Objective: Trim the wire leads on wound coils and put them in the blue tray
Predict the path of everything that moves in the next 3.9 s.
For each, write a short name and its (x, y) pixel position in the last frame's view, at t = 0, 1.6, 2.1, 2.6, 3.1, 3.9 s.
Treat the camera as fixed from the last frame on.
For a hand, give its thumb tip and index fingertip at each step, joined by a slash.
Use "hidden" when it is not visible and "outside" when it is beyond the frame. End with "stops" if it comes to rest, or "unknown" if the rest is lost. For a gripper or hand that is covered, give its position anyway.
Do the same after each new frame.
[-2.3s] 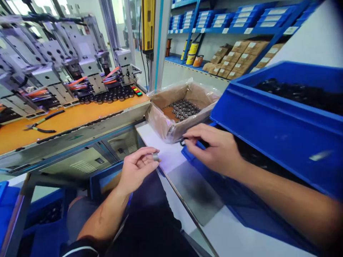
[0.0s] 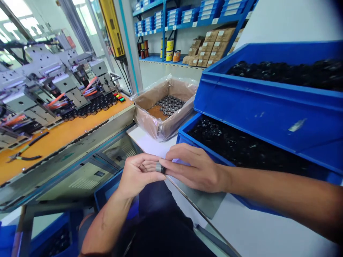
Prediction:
silver metal stator core: (159, 168) (141, 167) (135, 165) (140, 164) (165, 167) (161, 168)
black plastic end cap: (163, 170) (144, 166) hidden hidden hidden hidden
black plastic end cap: hidden hidden hidden (190, 132) (170, 167) (166, 169)
left hand: (168, 182)/(161, 161) (154, 173)/(148, 160) (142, 172)/(139, 160) (148, 173)/(142, 157) (176, 178)/(169, 160) (172, 179)/(165, 160)

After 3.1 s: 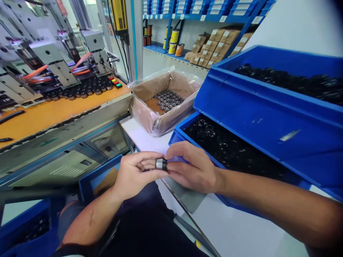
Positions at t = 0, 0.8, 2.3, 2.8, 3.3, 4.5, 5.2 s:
black plastic end cap: (165, 165) (159, 167) (161, 163) (161, 159) (160, 159) hidden hidden
left hand: (169, 177)/(164, 157) (165, 177)/(160, 156) (165, 176)/(163, 161) (165, 170)/(159, 154) (163, 171)/(164, 157) (59, 95)/(59, 100) (159, 102)/(157, 98)
right hand: (166, 170)/(168, 170) (165, 167)/(159, 165) (167, 166)/(162, 164) (165, 165)/(162, 159) (166, 165)/(160, 160) (190, 138)/(186, 140) (206, 141)/(201, 148)

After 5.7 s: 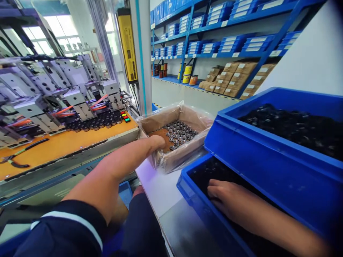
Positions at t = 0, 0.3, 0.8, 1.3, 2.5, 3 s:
silver metal stator core: hidden hidden (146, 167) (138, 234) (148, 242) (149, 242)
black plastic end cap: hidden hidden hidden (150, 253) (154, 249) (155, 248)
right hand: (213, 196)/(216, 207) (208, 195)/(210, 204) (200, 179)/(196, 180) (156, 245)/(149, 246) (159, 253)/(150, 244) (159, 253)/(152, 247)

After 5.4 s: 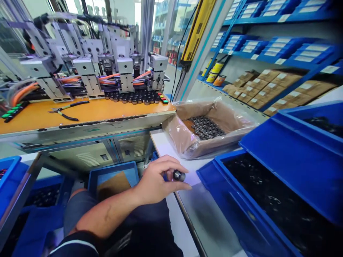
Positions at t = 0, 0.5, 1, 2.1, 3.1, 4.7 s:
silver metal stator core: (181, 176) (172, 167) (184, 174) (204, 192) (211, 201) hidden
black plastic end cap: (176, 175) (169, 166) (181, 173) hidden hidden hidden
black plastic end cap: hidden hidden (255, 165) (213, 197) (213, 197) hidden
left hand: (197, 192)/(190, 175) (181, 179)/(177, 163) (193, 187)/(189, 167) (214, 212)/(213, 185) (213, 211)/(218, 197) (121, 98)/(117, 101)

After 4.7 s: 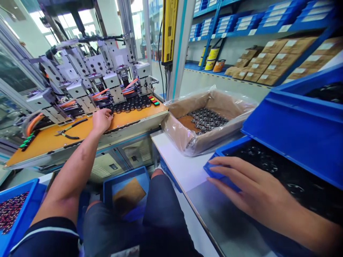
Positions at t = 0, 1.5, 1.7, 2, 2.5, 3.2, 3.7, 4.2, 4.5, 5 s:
silver metal stator core: hidden hidden hidden (196, 148) (176, 178) (190, 188) (192, 189) (193, 189) stops
black plastic end cap: hidden hidden hidden hidden (197, 189) (202, 195) (200, 191) (200, 193) stops

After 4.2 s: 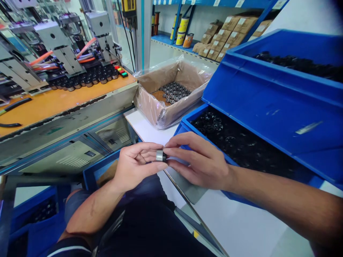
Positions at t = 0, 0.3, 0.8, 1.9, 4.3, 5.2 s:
silver metal stator core: (159, 155) (160, 156) (161, 156) (165, 157) (139, 149) (161, 157)
black plastic end cap: (165, 156) (166, 157) (166, 157) (166, 152) (136, 149) (158, 157)
black plastic end cap: hidden hidden hidden hidden (197, 121) (168, 158)
left hand: (168, 169)/(163, 147) (168, 170)/(163, 147) (169, 170)/(164, 148) (168, 165)/(168, 148) (148, 158)/(144, 140) (171, 171)/(166, 148)
right hand: (169, 160)/(164, 153) (169, 161)/(164, 155) (168, 161)/(164, 154) (172, 157)/(169, 155) (205, 121)/(202, 118) (171, 161)/(167, 154)

